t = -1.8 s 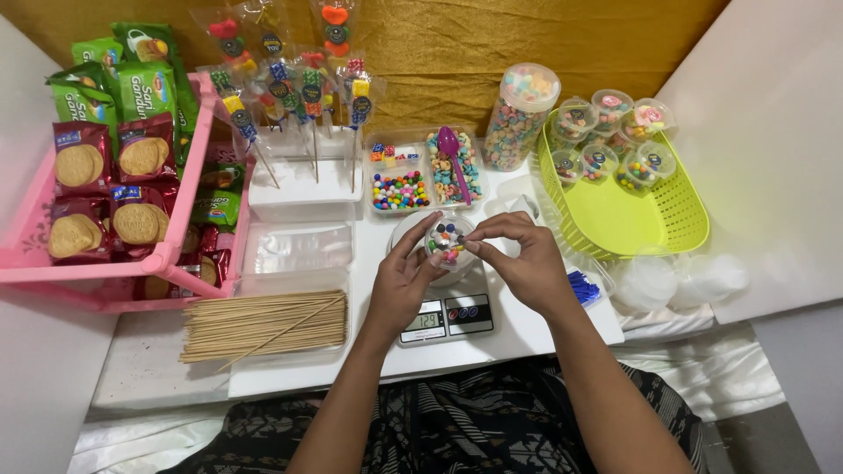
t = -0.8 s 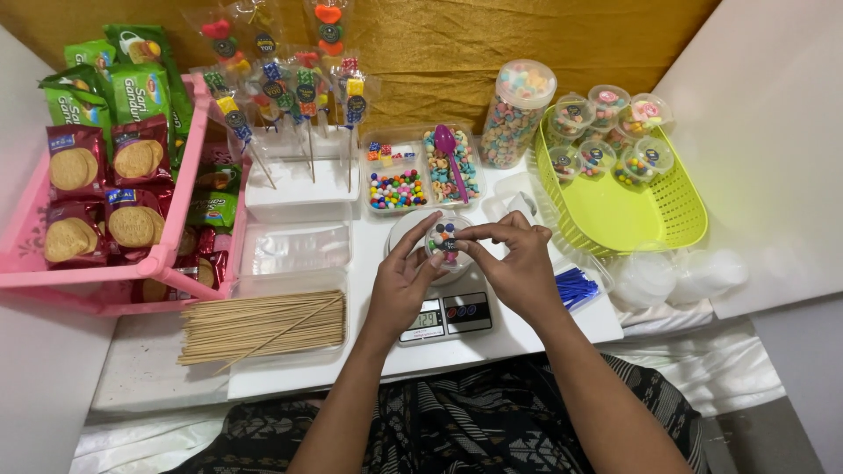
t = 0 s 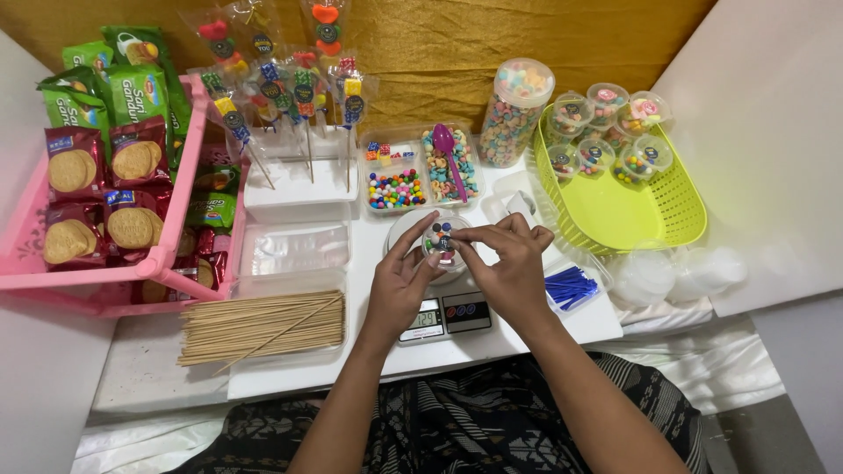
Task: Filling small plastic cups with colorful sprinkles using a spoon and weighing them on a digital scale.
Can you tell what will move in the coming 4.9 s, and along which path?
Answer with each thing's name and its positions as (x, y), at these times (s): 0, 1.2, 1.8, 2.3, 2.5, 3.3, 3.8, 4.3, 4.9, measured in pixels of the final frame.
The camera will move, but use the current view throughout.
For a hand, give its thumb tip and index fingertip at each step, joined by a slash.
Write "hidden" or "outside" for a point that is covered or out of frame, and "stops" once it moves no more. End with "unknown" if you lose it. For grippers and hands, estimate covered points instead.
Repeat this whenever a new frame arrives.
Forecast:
right hand: (456, 242)/(451, 237) (446, 244)/(454, 212) (449, 243)/(452, 225) (452, 243)/(452, 225) (453, 241)/(453, 227) (444, 253)/(451, 230) (452, 242)/(452, 233) stops

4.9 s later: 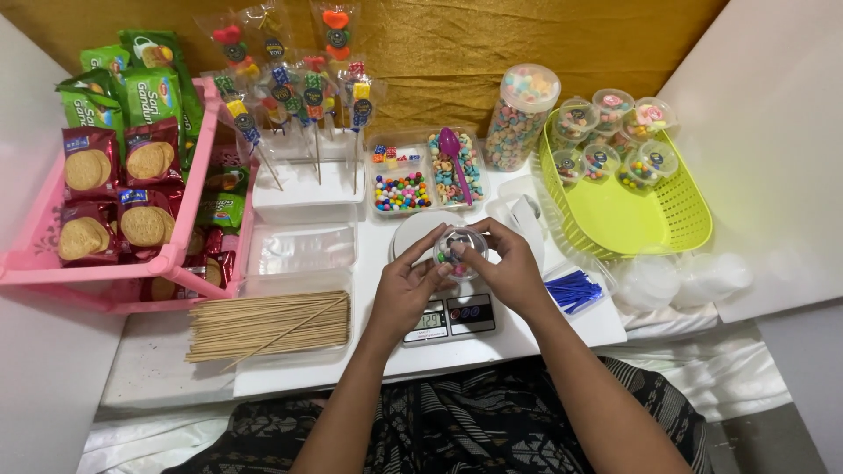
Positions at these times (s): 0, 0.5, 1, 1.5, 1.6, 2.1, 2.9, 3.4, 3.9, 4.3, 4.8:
clear lidded cup of colorful candies: (460, 252) (459, 253) (454, 251) (447, 245) (450, 245) (498, 228) (589, 159) (573, 153) stops
round black thank-you sticker: (456, 248) (455, 250) (452, 247) (444, 242) (447, 243) (494, 224) (589, 158) (570, 151) stops
left hand: (449, 268)/(443, 226) (451, 269)/(443, 225) (446, 264)/(438, 223) (437, 256)/(428, 215) (439, 258)/(429, 217) (436, 255)/(437, 223) (433, 250)/(437, 224) stops
right hand: (456, 251)/(460, 239) (459, 246)/(459, 238) (453, 260)/(451, 233) (445, 281)/(450, 214) (441, 275)/(449, 219) (482, 251)/(497, 195) (571, 173)/(593, 150) (565, 174)/(570, 154) (566, 172)/(572, 153) (576, 170)/(576, 161) (575, 178)/(584, 155)

